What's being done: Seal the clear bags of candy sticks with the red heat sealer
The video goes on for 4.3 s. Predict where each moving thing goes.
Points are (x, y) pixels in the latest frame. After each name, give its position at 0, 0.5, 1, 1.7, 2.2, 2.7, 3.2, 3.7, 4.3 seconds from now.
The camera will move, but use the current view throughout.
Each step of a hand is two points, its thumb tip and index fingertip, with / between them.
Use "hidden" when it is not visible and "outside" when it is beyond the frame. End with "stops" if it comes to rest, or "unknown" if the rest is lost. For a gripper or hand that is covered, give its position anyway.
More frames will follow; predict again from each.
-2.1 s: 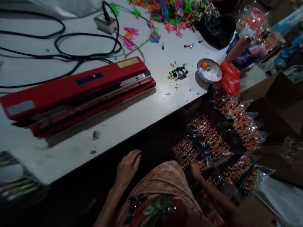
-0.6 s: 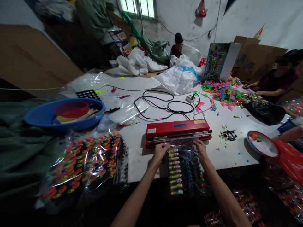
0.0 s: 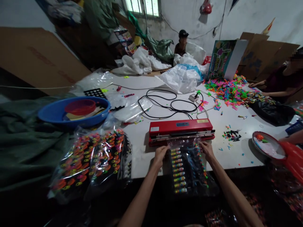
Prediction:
clear bag of candy sticks: (189, 169) (188, 164) (188, 167) (188, 167) (188, 167) (188, 169) (107, 160) (111, 157) (115, 153)
left hand: (169, 146)/(167, 150) (164, 144)/(164, 145) (171, 137)/(170, 138) (171, 129)/(171, 133) (172, 132)/(170, 136) (165, 206)/(164, 207) (147, 188)/(148, 187) unknown
right hand: (198, 140)/(199, 144) (190, 133)/(193, 134) (184, 137)/(188, 140) (183, 136)/(188, 139) (183, 135)/(188, 139) (199, 146)/(197, 148) (124, 183)/(133, 152) outside outside

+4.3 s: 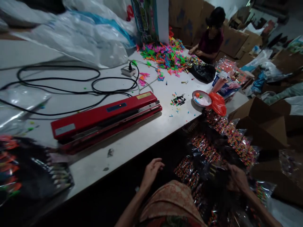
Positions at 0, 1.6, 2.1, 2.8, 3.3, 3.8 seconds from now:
clear bag of candy sticks: (219, 175) (144, 153) (144, 151) (144, 146) (148, 146) (148, 146)
right hand: (229, 168)/(226, 172) (142, 117)/(147, 125) unknown

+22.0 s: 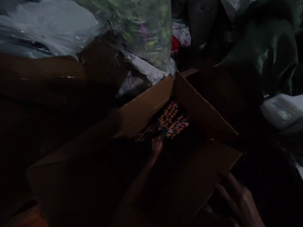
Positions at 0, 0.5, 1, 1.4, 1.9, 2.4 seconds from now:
clear bag of candy sticks: (166, 126) (168, 124) (171, 122) (173, 120) hidden hidden
right hand: (219, 186)/(215, 173) (218, 192)/(214, 171) (218, 186)/(214, 171) (229, 186)/(230, 166) outside outside

